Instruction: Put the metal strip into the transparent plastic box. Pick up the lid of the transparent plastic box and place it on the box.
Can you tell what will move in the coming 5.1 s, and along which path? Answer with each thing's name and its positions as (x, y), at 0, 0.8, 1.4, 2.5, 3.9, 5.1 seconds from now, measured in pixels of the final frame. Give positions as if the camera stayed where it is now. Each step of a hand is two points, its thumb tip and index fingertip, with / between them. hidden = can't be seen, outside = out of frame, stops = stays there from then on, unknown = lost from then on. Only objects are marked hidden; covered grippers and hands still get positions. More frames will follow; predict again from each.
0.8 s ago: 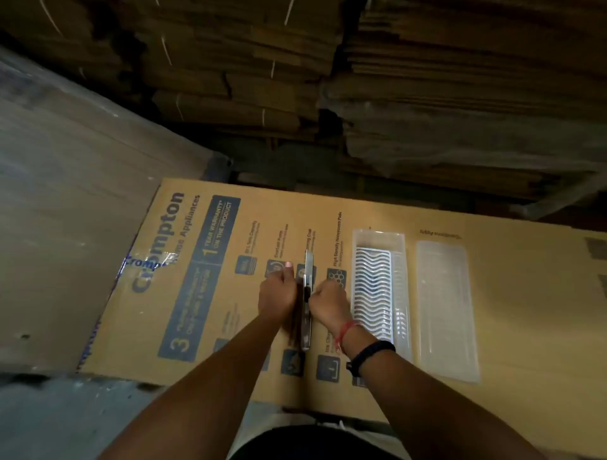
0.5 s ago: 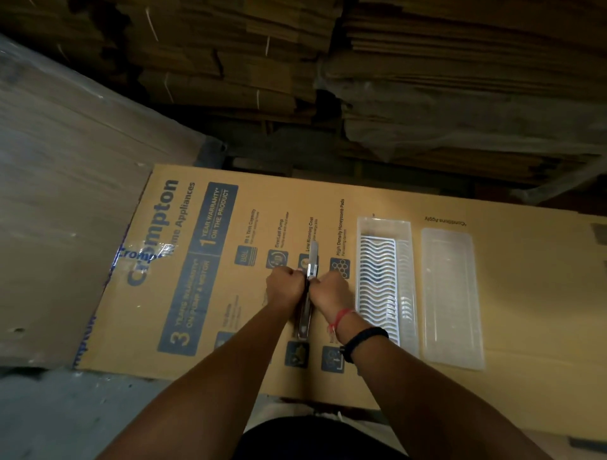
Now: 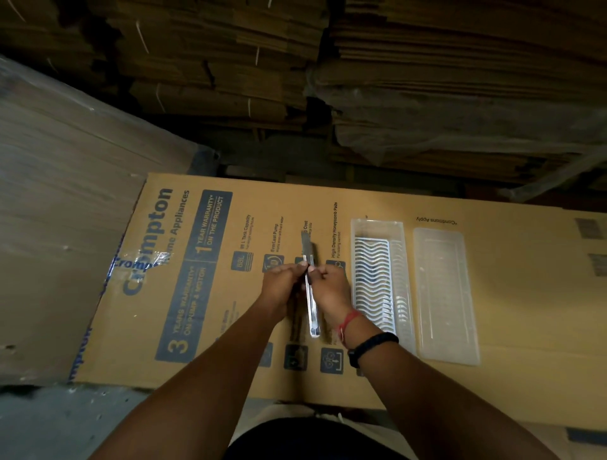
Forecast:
metal strip (slim silver utility knife): (310, 284) (361, 284) (382, 284) (378, 288) stops
translucent plastic lid: (445, 293) (445, 293) (445, 293) (444, 291) (379, 282) (375, 286)
left hand: (306, 267)/(312, 272) (362, 276)/(359, 276) (383, 285)/(381, 285) (357, 265)/(349, 257) (362, 266)/(357, 288) (354, 233)/(350, 252)
right hand: (311, 266)/(305, 279) (367, 305)/(362, 298) (382, 303)/(383, 302) (432, 274)/(440, 261) (357, 302)/(394, 268) (419, 250)/(413, 264)

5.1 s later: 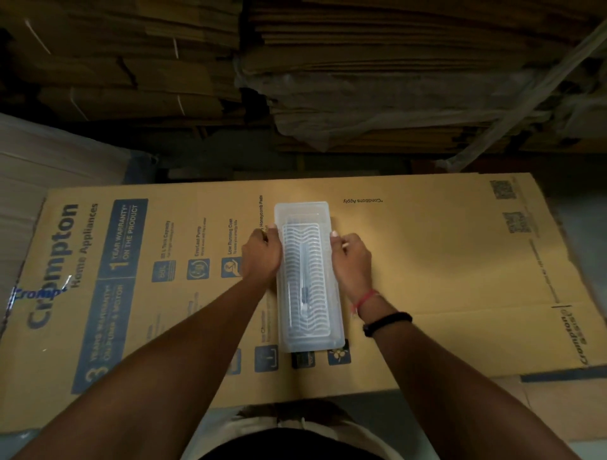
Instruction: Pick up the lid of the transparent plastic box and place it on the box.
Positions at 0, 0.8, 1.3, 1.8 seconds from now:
left hand: (271, 224)/(272, 244) (282, 203)/(285, 212) (274, 203)/(272, 221) (274, 216)/(272, 234)
right hand: (335, 232)/(334, 247) (326, 205)/(323, 217) (322, 204)/(327, 219) (322, 210)/(324, 227)

